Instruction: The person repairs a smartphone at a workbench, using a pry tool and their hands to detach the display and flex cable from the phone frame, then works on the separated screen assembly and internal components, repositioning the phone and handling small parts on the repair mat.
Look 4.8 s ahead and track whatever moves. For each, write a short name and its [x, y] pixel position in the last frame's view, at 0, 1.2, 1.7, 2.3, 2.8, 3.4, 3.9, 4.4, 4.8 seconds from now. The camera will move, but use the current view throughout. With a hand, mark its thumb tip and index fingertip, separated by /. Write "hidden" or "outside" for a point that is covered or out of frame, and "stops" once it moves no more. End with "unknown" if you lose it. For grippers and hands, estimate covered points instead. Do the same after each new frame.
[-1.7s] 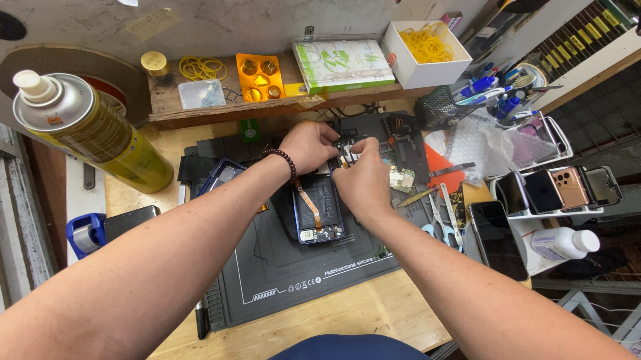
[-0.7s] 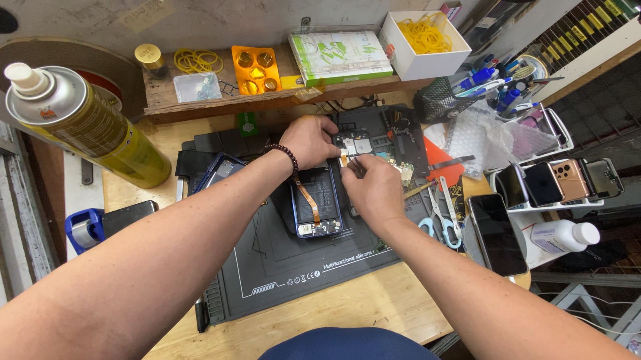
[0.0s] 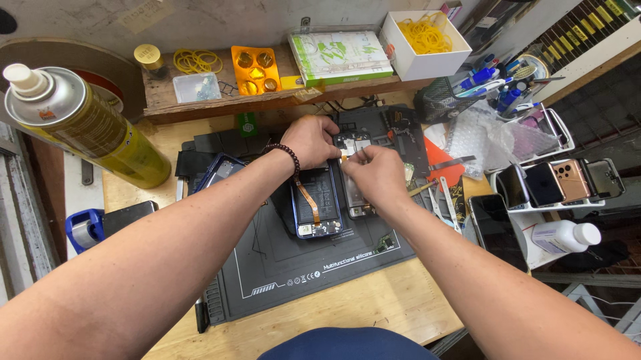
black phone display frame with silver backing and orange flex cable: [356, 178] [363, 175] [365, 186] [347, 197] [350, 192] [350, 188] [349, 191] [354, 197] [353, 198]
thin metal tweezers: hidden [414, 151] [393, 137] [392, 138] [385, 150] [377, 163] [391, 174] [388, 146] [388, 149]
left hand: [340, 155]/[334, 134] [355, 163]/[358, 156] [362, 167]/[366, 160] [350, 176]/[348, 173] [348, 159]/[354, 163] [348, 157]/[354, 163] [351, 171]/[351, 170] [358, 177]/[361, 169] [356, 176]/[363, 171]
right hand: [348, 162]/[353, 165] [392, 164]/[401, 161] [375, 158]/[382, 154] [388, 155]/[382, 144] [379, 168]/[378, 156] [381, 173]/[378, 162] [389, 180]/[386, 167] [374, 164]/[377, 164] [369, 169]/[380, 170]

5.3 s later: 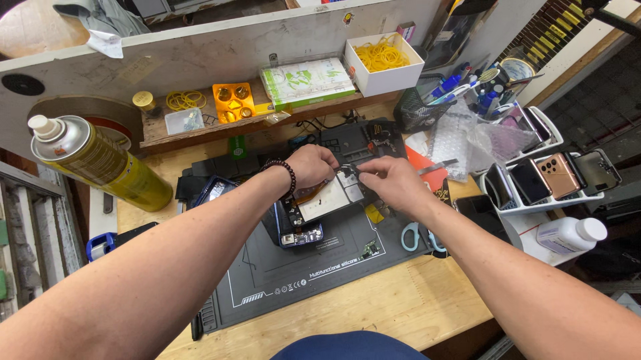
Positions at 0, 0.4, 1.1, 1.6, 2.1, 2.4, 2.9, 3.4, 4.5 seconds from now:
black phone display frame with silver backing and orange flex cable: [325, 198] [327, 197] [326, 198] [327, 197] [327, 198] [328, 199] [342, 180] [345, 183] [331, 190]
thin metal tweezers: hidden hidden hidden hidden hidden hidden [388, 154] [369, 145] [339, 167]
left hand: [333, 176]/[336, 171] [331, 178]/[335, 171] [331, 178]/[338, 171] [331, 179]/[336, 172] [330, 180]/[336, 172] [331, 179]/[336, 173] [335, 152]/[337, 154] [278, 215]/[269, 222] [272, 185]/[272, 187]
right hand: [362, 180]/[359, 171] [358, 183]/[354, 176] [356, 182]/[353, 176] [359, 183]/[355, 177] [356, 184]/[354, 179] [356, 183]/[353, 178] [366, 161]/[370, 166] [356, 159]/[360, 163] [329, 175]/[334, 179]

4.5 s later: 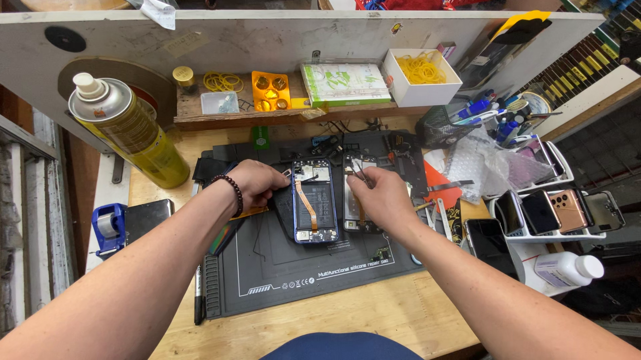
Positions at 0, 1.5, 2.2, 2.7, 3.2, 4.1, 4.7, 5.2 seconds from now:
black phone display frame with silver backing and orange flex cable: [359, 194] [359, 194] [359, 194] [359, 194] [362, 193] [361, 175] [345, 197] [347, 198]
thin metal tweezers: [361, 174] [343, 141] [344, 146] [379, 132] hidden hidden [377, 153] [383, 151]
left hand: [288, 181]/[287, 183] [306, 159]/[315, 170] [312, 164]/[317, 170] [311, 164]/[314, 169] [332, 162]/[329, 166] [350, 147]/[349, 148] [349, 165]/[350, 164] [343, 178]/[353, 147]
right hand: [350, 181]/[353, 185] [331, 158]/[328, 159] [332, 161]/[325, 158] [361, 151]/[358, 148] [374, 168]/[375, 174] [389, 161]/[387, 168] [367, 167]/[365, 165] [370, 172]/[369, 171]

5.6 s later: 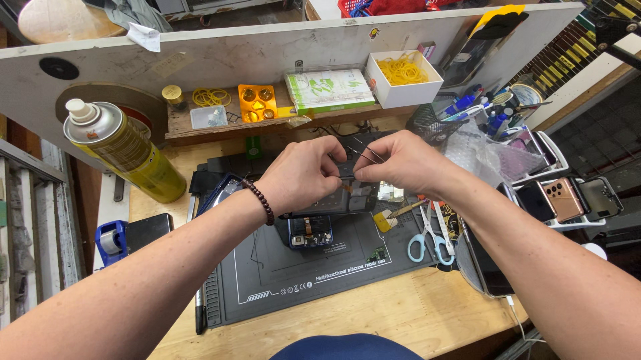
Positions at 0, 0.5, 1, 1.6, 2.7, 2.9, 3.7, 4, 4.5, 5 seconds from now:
right hand: [361, 178]/[359, 175] [364, 175]/[353, 163] [360, 170]/[357, 172] [358, 170]/[356, 171] [356, 173]/[357, 174] stops

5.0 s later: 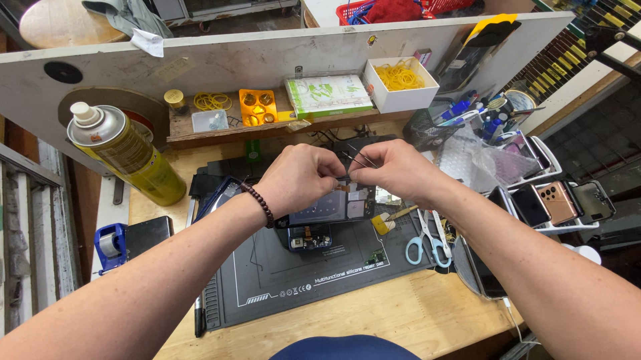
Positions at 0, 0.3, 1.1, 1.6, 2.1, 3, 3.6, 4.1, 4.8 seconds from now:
black phone display frame with silver backing and orange flex cable: [330, 204] [330, 206] [332, 207] [333, 197] [372, 186] [367, 189] [362, 186] [359, 185] [365, 183]
thin metal tweezers: [361, 157] [359, 159] [358, 165] [369, 155] [389, 146] [397, 157] [382, 146] [376, 144] [379, 141]
left hand: [333, 181]/[339, 175] [332, 185]/[341, 177] [329, 189]/[340, 165] [334, 175]/[346, 167] [363, 175]/[369, 167] [356, 174]/[349, 166] [331, 166]/[329, 162] [328, 167]/[327, 162] [332, 166]/[321, 156]
right hand: [354, 177]/[353, 179] [355, 180]/[352, 182] [359, 186]/[357, 186] [360, 171]/[356, 171] [376, 161]/[376, 159] [381, 162]/[381, 145] [367, 158]/[361, 133] [362, 155]/[354, 135] [369, 152]/[356, 137]

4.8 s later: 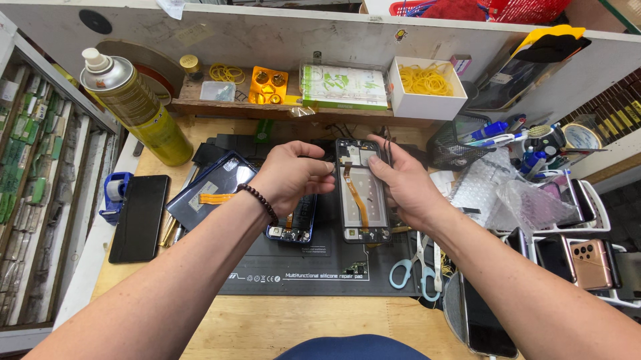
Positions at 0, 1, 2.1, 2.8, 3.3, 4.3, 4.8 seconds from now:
black phone display frame with silver backing and orange flex cable: [363, 191] [363, 194] [366, 190] [369, 188] [370, 191] [352, 206] [347, 206]
thin metal tweezers: [388, 150] [390, 151] [406, 157] [409, 155] [409, 160] [384, 178] [377, 175]
left hand: [329, 165]/[323, 153] [329, 169]/[322, 156] [345, 151]/[354, 154] [346, 150]/[357, 156] [349, 153]/[357, 157] [269, 187]/[264, 178] [273, 189]/[275, 180]
right hand: [372, 159]/[365, 141] [370, 164]/[366, 136] [384, 159]/[384, 141] [385, 156]/[388, 135] [387, 159]/[388, 141] [369, 181]/[378, 163] [358, 180]/[375, 162]

